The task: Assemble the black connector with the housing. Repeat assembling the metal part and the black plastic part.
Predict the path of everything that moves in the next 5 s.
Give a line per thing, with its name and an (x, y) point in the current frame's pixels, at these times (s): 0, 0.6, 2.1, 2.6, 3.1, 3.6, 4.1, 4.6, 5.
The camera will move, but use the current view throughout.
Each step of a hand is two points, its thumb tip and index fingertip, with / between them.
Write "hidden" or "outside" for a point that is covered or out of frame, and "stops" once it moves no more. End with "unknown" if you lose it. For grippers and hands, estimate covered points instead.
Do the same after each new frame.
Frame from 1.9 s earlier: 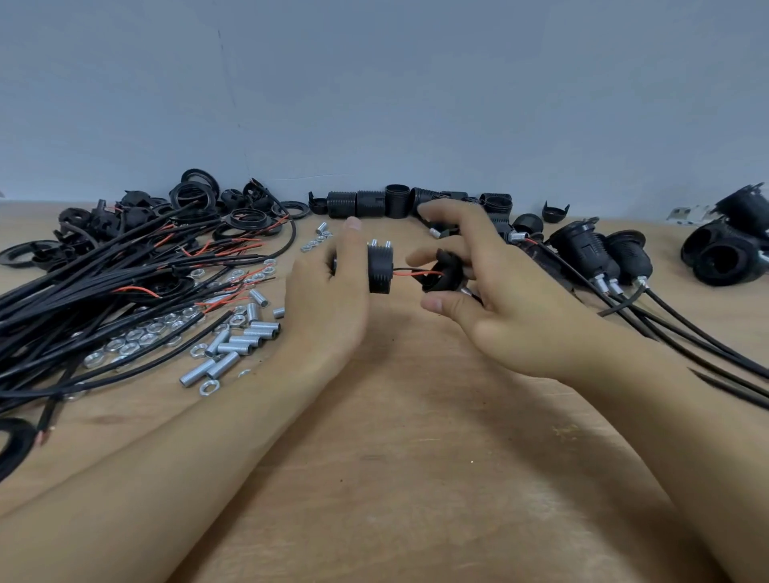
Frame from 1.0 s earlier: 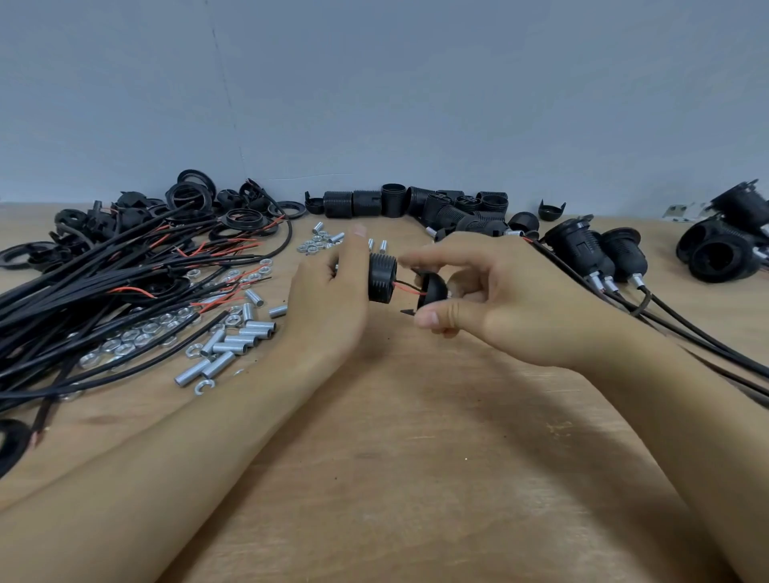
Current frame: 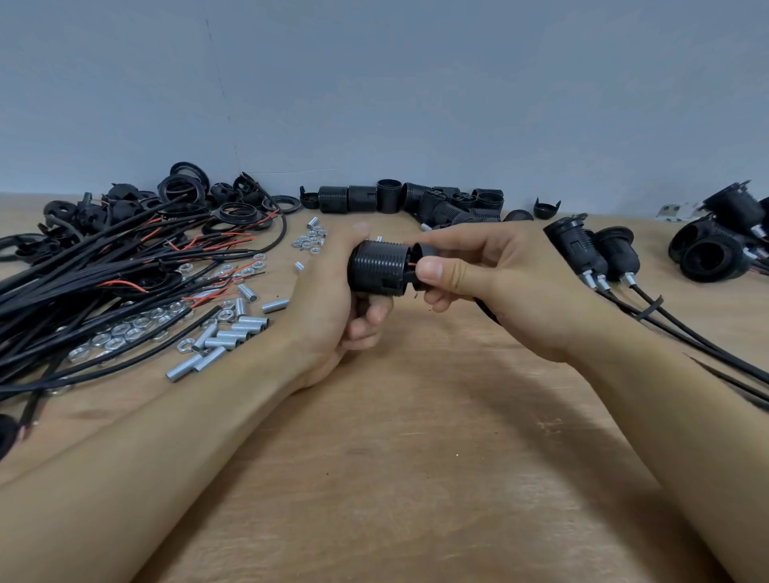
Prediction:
black threaded socket housing: (379, 268) (380, 293) (369, 299) (369, 301) (386, 259) (390, 260) (387, 254) (387, 265) (399, 257)
black connector cap with attached cable: (422, 264) (411, 293) (403, 302) (402, 301) (420, 267) (426, 262) (422, 253) (422, 262) (433, 253)
black plastic shade ring: (284, 203) (284, 203) hidden hidden (334, 147) (363, 255) (361, 248) (362, 264) (376, 254)
left hand: (366, 223)/(397, 279) (350, 256)/(380, 289) (307, 212)/(295, 208) (303, 213)/(285, 209) (336, 157)/(337, 150) (369, 282)/(356, 257) (361, 285)/(352, 200) (307, 214)/(344, 206) (293, 208)/(340, 214)
right hand: (419, 271)/(405, 247) (411, 313)/(397, 290) (385, 307)/(380, 289) (384, 307)/(378, 292) (400, 274)/(404, 257) (407, 284)/(417, 252) (409, 262)/(405, 249) (408, 273)/(405, 254) (421, 258)/(415, 244)

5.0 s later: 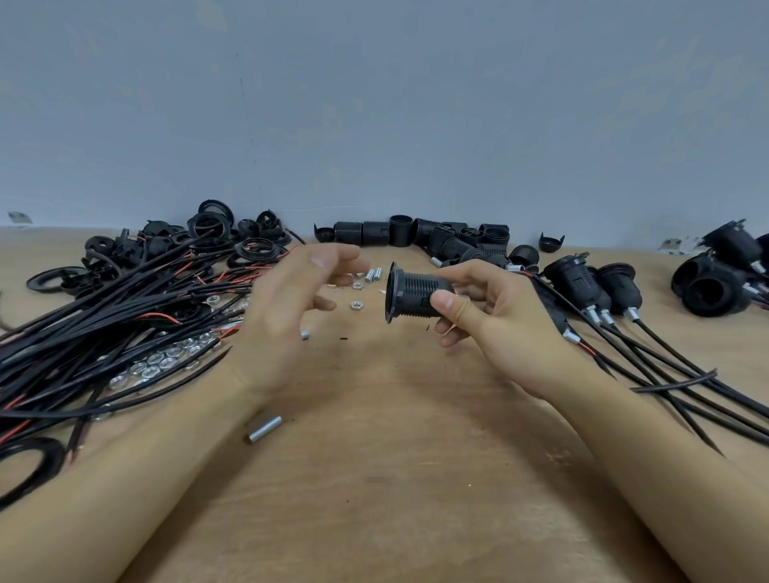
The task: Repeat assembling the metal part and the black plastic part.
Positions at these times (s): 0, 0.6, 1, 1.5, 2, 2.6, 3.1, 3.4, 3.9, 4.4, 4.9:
black threaded socket housing: (413, 295) (527, 259) (532, 267) stops
black connector cap with attached cable: (445, 291) (564, 269) (556, 270) (554, 291) stops
black plastic shade ring: (392, 292) (514, 251) (518, 261) stops
small threaded metal tube: hidden hidden hidden (321, 304) (349, 338) (395, 345) (412, 347) (416, 345) (404, 300) stops
silver hex nut: (356, 305) (356, 305) (356, 305) (356, 305) (356, 305) (359, 301) (363, 297) (365, 294) (399, 301) (400, 300) (391, 300)
left hand: (321, 254)/(360, 256) (348, 262)/(357, 278) (334, 299)/(340, 302) (297, 324)/(332, 293) (339, 334)/(362, 324) (354, 321)/(374, 288) (353, 325)/(362, 322) (360, 300)/(371, 287) (396, 306)/(398, 291) (391, 304)/(404, 296) (390, 308)/(390, 293)
right hand: (433, 295)/(427, 283) (541, 250)/(572, 225) (541, 260)/(557, 211) (453, 291)/(428, 280) (409, 328)/(394, 322) (401, 349)/(390, 335) (411, 344)/(407, 340) (413, 341)/(417, 340) (412, 306)/(413, 293) (413, 304)/(407, 292) (402, 307)/(405, 297)

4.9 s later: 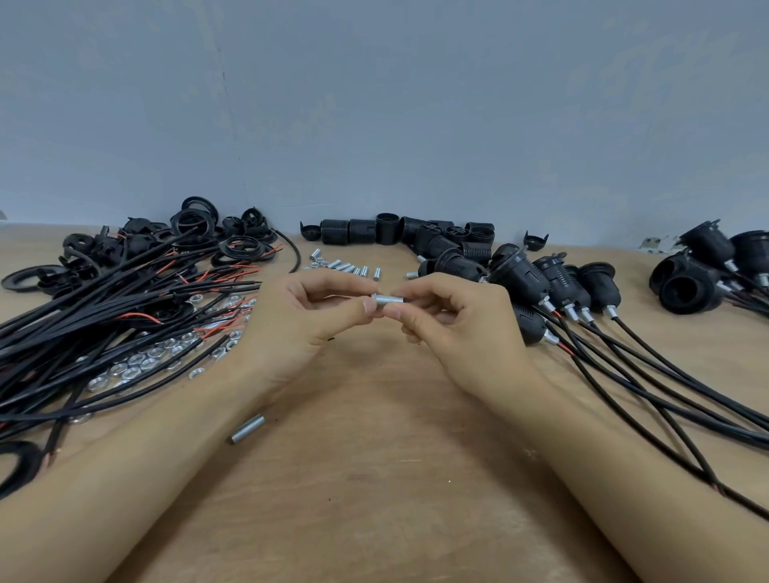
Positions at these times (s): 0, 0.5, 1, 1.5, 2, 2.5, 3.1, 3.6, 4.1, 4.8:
small threaded metal tube: (389, 301) (380, 303) (381, 300) (376, 307) (375, 308) (374, 306) (379, 299) (380, 300) (383, 300) (387, 305)
left hand: (374, 307)/(373, 292) (366, 307)/(368, 291) (368, 304)/(369, 286) (361, 316)/(365, 298) (364, 317)/(366, 297) (359, 314)/(364, 299) (368, 310)/(371, 291) stops
right hand: (385, 306)/(388, 297) (385, 305)/(378, 301) (384, 309)/(374, 300) (382, 311)/(370, 304) (383, 311)/(369, 301) (378, 312)/(373, 307) (384, 306)/(376, 300) stops

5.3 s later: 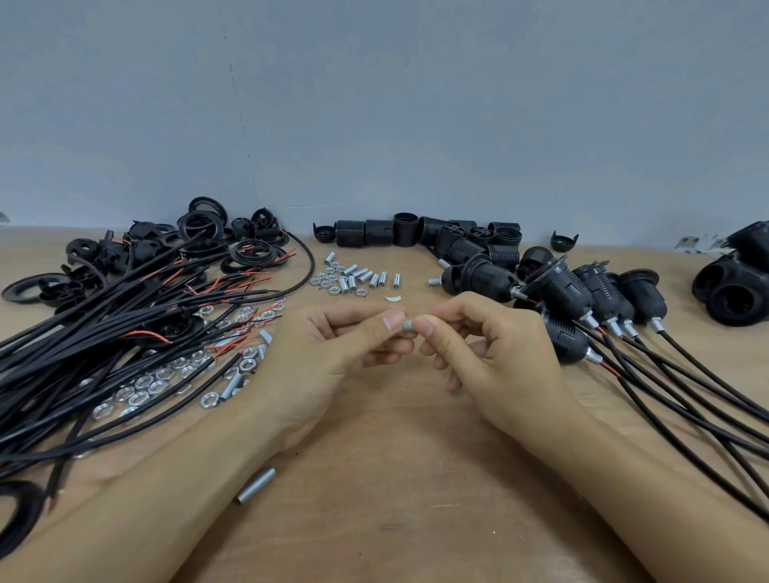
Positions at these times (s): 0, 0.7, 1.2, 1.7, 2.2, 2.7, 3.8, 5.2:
silver hex nut: (405, 325) (403, 324) (406, 323) (402, 323) (401, 326) (411, 310) (412, 324) (422, 322)
left hand: (399, 323)/(409, 318) (395, 320)/(408, 318) (401, 331)/(412, 318) (392, 326)/(399, 309) (403, 344)/(405, 318) (379, 335)/(384, 268) (397, 353)/(408, 285) (290, 234)/(285, 235)
right hand: (420, 323)/(417, 327) (418, 330)/(408, 319) (419, 331)/(413, 316) (416, 334)/(404, 312) (421, 328)/(407, 319) (429, 324)/(419, 312) (426, 325)/(419, 332) (432, 325)/(424, 328)

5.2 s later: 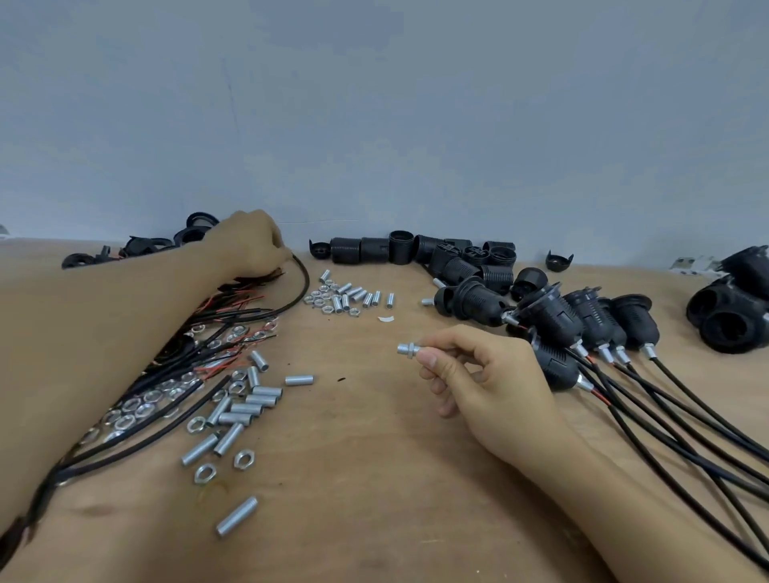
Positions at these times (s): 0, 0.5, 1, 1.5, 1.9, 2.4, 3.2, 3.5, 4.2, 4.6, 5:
small threaded metal tube: (408, 350) (404, 356) (428, 328) (436, 327) (420, 338) (403, 359) (409, 362) (409, 360) (416, 363) (410, 362) (419, 365)
silver hex nut: (411, 350) (406, 356) (429, 328) (439, 327) (421, 338) (398, 359) (406, 362) stops
black domed plastic cap with tabs: (320, 250) (315, 263) (336, 242) (283, 357) (347, 416) (356, 396) (366, 406) (368, 407) (375, 409) (379, 412) (388, 415)
left hand: (285, 252)/(280, 252) (317, 262)/(313, 247) (345, 257)/(355, 238) (293, 335)/(329, 310) (364, 371)/(411, 364) (370, 344)/(391, 332) (388, 363)/(397, 335) stops
right hand: (422, 352)/(413, 356) (414, 355)/(404, 358) (436, 337)/(428, 332) (447, 335)/(440, 333) (430, 344)/(423, 338) (408, 370)/(401, 356) (417, 342)/(422, 380) (419, 342)/(423, 372) (420, 339)/(424, 395) (414, 345)/(424, 377) (424, 336)/(427, 399)

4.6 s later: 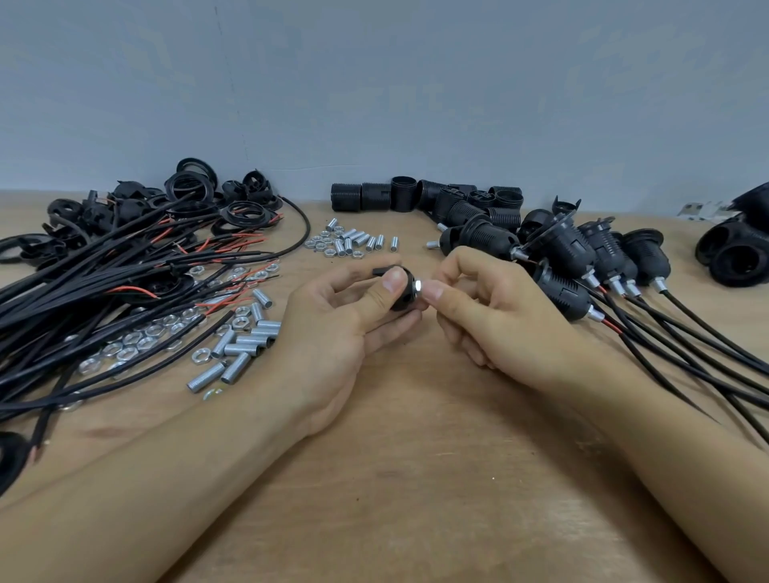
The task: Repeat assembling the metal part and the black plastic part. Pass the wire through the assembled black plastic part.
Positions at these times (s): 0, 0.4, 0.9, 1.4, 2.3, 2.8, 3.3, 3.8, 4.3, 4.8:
small threaded metal tube: (421, 286) (430, 288) (435, 291) (423, 289) hidden hidden (377, 252) hidden hidden hidden
silver hex nut: (417, 286) (420, 288) (426, 291) (418, 289) hidden hidden (372, 256) hidden hidden hidden
black domed plastic cap with tabs: (401, 288) (405, 290) (409, 292) (404, 290) hidden hidden (364, 270) (367, 259) (334, 243) (348, 245)
black cable with red and black leads: hidden hidden hidden hidden hidden hidden (400, 41) (552, 264) (502, 254) (494, 257)
left hand: (398, 278)/(404, 262) (403, 281)/(405, 263) (405, 285)/(410, 266) (402, 288)/(405, 267) (425, 301)/(412, 306) unknown
right hand: (425, 267)/(435, 302) (437, 251)/(439, 323) (443, 244)/(447, 321) (426, 273)/(431, 313) (332, 221)/(335, 238) unknown

